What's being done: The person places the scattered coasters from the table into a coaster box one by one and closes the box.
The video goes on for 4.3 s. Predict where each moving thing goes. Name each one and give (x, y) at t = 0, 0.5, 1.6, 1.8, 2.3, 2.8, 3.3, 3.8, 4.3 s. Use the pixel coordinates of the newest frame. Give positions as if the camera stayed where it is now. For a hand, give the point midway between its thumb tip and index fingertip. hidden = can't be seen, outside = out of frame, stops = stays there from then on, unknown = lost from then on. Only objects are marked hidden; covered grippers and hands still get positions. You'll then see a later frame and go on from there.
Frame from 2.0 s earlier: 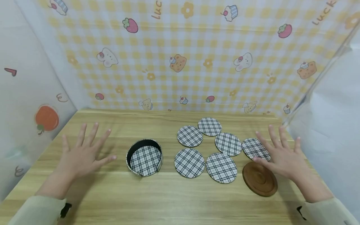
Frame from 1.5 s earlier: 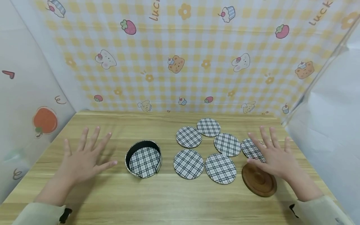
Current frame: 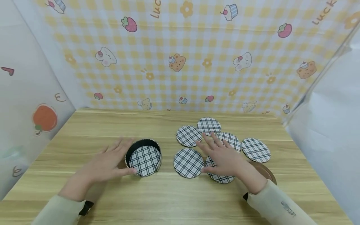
round black-and-white plaid coaster: (188, 163) (188, 163) (188, 165) (188, 165) (183, 161) (171, 156) (157, 155) (144, 156) (139, 158)
right hand: (196, 156) (184, 164) (182, 170) (182, 171) (177, 167) (165, 161) (150, 161) (138, 162) (132, 165)

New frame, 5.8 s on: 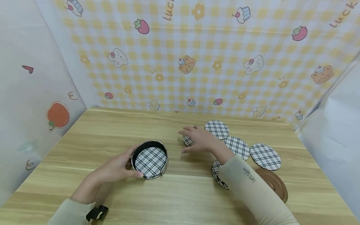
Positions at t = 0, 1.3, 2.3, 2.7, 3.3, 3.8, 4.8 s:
round black-and-white plaid coaster: (192, 139) (195, 139) (192, 140) (186, 139) (177, 141) (172, 144) (149, 156)
right hand: (177, 142) (190, 142) (188, 143) (182, 144) (172, 145) (167, 149) (146, 160)

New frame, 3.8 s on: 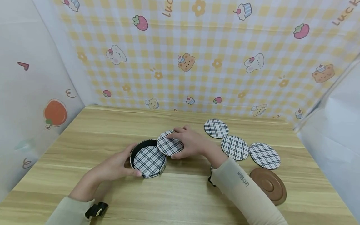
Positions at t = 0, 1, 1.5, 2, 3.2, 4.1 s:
round black-and-white plaid coaster: (171, 143) (148, 155) (145, 156) (149, 160) stops
right hand: (166, 148) (144, 159) (142, 162) (144, 162) (178, 159) (219, 168)

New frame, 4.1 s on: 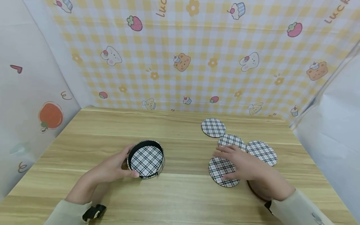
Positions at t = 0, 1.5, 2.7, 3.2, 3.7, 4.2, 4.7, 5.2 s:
round black-and-white plaid coaster: (224, 171) (222, 169) (202, 155) (189, 152) (173, 151) (157, 153) (147, 156) (144, 157)
right hand: (217, 167) (221, 174) (200, 159) (187, 157) (171, 155) (154, 157) (145, 159) (142, 161)

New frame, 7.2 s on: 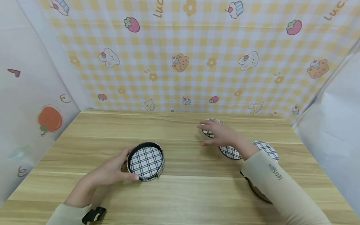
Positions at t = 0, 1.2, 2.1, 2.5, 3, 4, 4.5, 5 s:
round black-and-white plaid coaster: (212, 128) (213, 128) (212, 129) (212, 130) (208, 131) (193, 136) (181, 140) (170, 144)
right hand: (198, 136) (209, 130) (208, 131) (208, 132) (204, 134) (190, 139) (178, 144) (167, 149)

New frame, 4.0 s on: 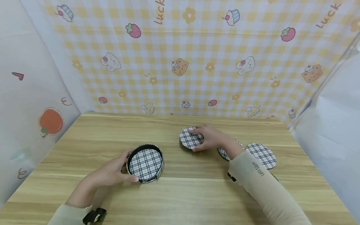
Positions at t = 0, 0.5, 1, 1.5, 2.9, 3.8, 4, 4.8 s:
round black-and-white plaid coaster: (192, 137) (181, 142) (169, 146) (157, 154) (143, 161) stops
right hand: (189, 141) (177, 146) (166, 150) (153, 158) (140, 166) (170, 157) (183, 156) (224, 149)

